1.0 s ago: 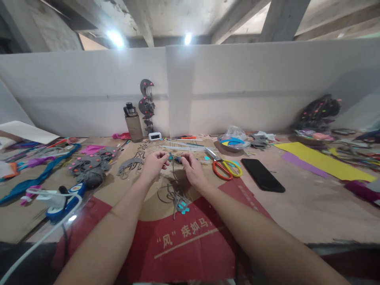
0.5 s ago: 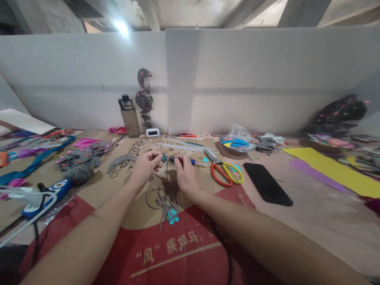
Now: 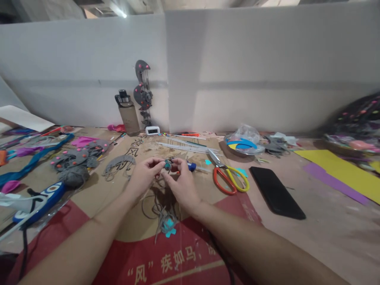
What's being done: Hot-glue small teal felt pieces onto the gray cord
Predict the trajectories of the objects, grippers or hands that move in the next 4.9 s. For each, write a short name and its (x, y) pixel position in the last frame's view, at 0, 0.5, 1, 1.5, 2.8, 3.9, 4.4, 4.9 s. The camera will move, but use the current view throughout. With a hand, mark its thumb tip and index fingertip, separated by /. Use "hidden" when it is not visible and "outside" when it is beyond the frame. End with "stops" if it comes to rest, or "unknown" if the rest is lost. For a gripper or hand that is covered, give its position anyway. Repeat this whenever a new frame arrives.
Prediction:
small teal felt piece: (167, 165) (162, 158) (165, 160) (170, 163) (174, 180) (168, 171) (163, 160) (161, 160)
blue hot glue gun: (188, 166) (188, 166) (188, 166) (188, 166) (188, 166) (188, 166) (184, 175) (182, 170)
left hand: (166, 162)/(165, 163) (162, 157)/(161, 158) (164, 159)/(163, 158) (170, 164)/(166, 162) (175, 178)/(172, 183) (170, 166)/(167, 168) (162, 158)/(159, 159) (162, 160)/(156, 160)
right hand: (165, 172)/(172, 162) (186, 159)/(185, 156) (181, 168)/(182, 165) (178, 169)/(179, 166) (177, 173)/(174, 174) (178, 172)/(178, 172) (184, 168)/(189, 172) (187, 179)/(189, 179)

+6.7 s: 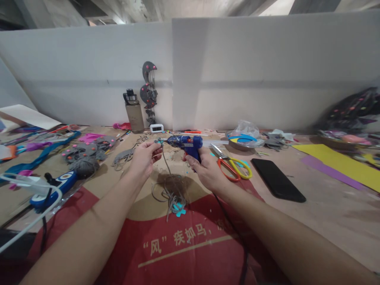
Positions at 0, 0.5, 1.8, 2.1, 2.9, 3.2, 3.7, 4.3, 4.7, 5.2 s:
small teal felt piece: (160, 142) (161, 143) (162, 143) (162, 142) (170, 146) (173, 147) (180, 149) (182, 166) (181, 169) (181, 157)
blue hot glue gun: (189, 144) (189, 144) (189, 145) (194, 143) (188, 158) (188, 158) hidden hidden hidden hidden
left hand: (163, 144)/(157, 146) (164, 144)/(157, 146) (165, 145)/(158, 146) (164, 145)/(157, 142) (173, 149)/(168, 144) (176, 151)/(171, 147) (183, 155)/(180, 154) (183, 160)/(180, 167) (184, 165)/(180, 169) (180, 158)/(177, 161)
right hand: (186, 156)/(184, 152) (186, 156)/(184, 151) (187, 156)/(185, 150) (191, 152)/(189, 151) (179, 160)/(186, 152) (174, 163)/(180, 153) (185, 155)/(185, 157) (187, 163)/(182, 164) (184, 164)/(183, 166) (187, 160)/(186, 161)

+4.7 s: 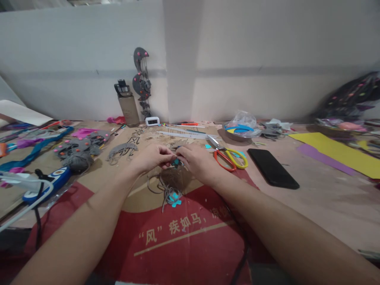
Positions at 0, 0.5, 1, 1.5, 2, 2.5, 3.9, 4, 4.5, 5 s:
small teal felt piece: (176, 162) (175, 150) (174, 148) (175, 146) (177, 147) (177, 147) (177, 148) (177, 148) (172, 145) (176, 143)
left hand: (178, 157)/(175, 162) (174, 150)/(171, 153) (176, 149)/(173, 146) (177, 148)/(169, 150) (181, 149)/(178, 146) (182, 151)/(180, 152) (184, 152)/(181, 154) (184, 151)/(180, 155) (175, 148)/(175, 151) (181, 147)/(179, 148)
right hand: (178, 156)/(178, 158) (181, 152)/(180, 153) (182, 150)/(182, 155) (182, 146)/(183, 156) (183, 144)/(183, 155) (182, 146)/(183, 156) (182, 145)/(186, 157) (181, 146)/(185, 157) (177, 149)/(177, 157) (181, 145)/(182, 152)

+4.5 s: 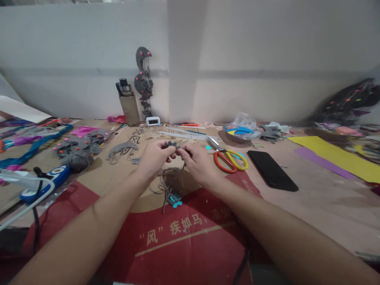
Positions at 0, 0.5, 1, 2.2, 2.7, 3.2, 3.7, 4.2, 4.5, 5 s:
small teal felt piece: (173, 145) (177, 143) (179, 145) (179, 146) (181, 150) (178, 147) (179, 147) (182, 147) (181, 148) (159, 136)
left hand: (177, 148)/(177, 151) (183, 147)/(181, 148) (184, 148)/(180, 150) (181, 146)/(179, 150) (183, 148)/(180, 145) (180, 148)/(176, 147) (183, 148)/(177, 145) (185, 147)/(182, 148) (184, 146)/(182, 149) (160, 133)/(158, 136)
right hand: (179, 149)/(179, 157) (183, 145)/(183, 153) (184, 145)/(182, 146) (183, 147)/(181, 150) (186, 143)/(185, 149) (182, 147)/(184, 148) (184, 145)/(185, 153) (185, 145)/(185, 154) (184, 146)/(185, 154) (178, 151)/(178, 156)

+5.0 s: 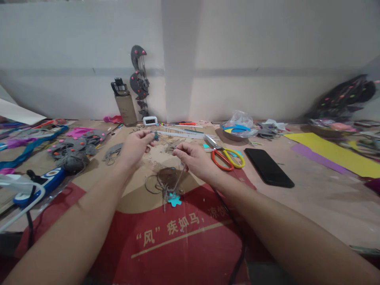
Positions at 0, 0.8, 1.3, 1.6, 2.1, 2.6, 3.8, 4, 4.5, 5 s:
small teal felt piece: (156, 136) (156, 134) (154, 132) (153, 132) (155, 133) (154, 133) (153, 132) (153, 131) (156, 133) (168, 140)
blue hot glue gun: hidden (188, 151) (187, 129) (182, 133) (180, 135) (180, 135) (181, 134) (189, 131) (192, 151) (199, 150)
left hand: (156, 133)/(154, 136) (156, 132)/(154, 135) (155, 131)/(154, 133) (155, 131)/(153, 134) (156, 132)/(154, 135) (157, 132)/(155, 135) (155, 132)/(152, 134) (154, 132)/(151, 134) (157, 134)/(154, 136) (168, 141)/(167, 141)
right hand: (174, 151)/(175, 156) (192, 159)/(195, 156) (184, 145)/(182, 136) (181, 148)/(178, 141) (179, 150)/(177, 143) (178, 149)/(177, 142) (179, 149)/(178, 144) (186, 143)/(185, 138) (191, 148)/(199, 150) (168, 146)/(176, 138)

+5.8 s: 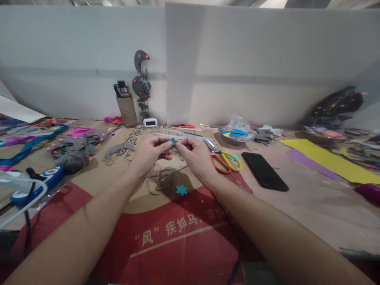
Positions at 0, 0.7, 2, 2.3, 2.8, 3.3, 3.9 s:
small teal felt piece: (173, 142) (171, 144) (179, 148) (178, 150) (177, 153) (177, 152) (163, 143)
left hand: (175, 143)/(173, 144) (174, 144)/(171, 146) (161, 139)/(164, 142) (159, 136)/(156, 145) (176, 151)/(177, 152) (177, 152)/(177, 153) (163, 143)/(162, 145)
right hand: (177, 143)/(180, 151) (176, 143)/(178, 149) (183, 148)/(184, 151) (182, 149)/(183, 152) (179, 151)/(181, 154) (178, 151)/(180, 155) (174, 152)/(172, 154)

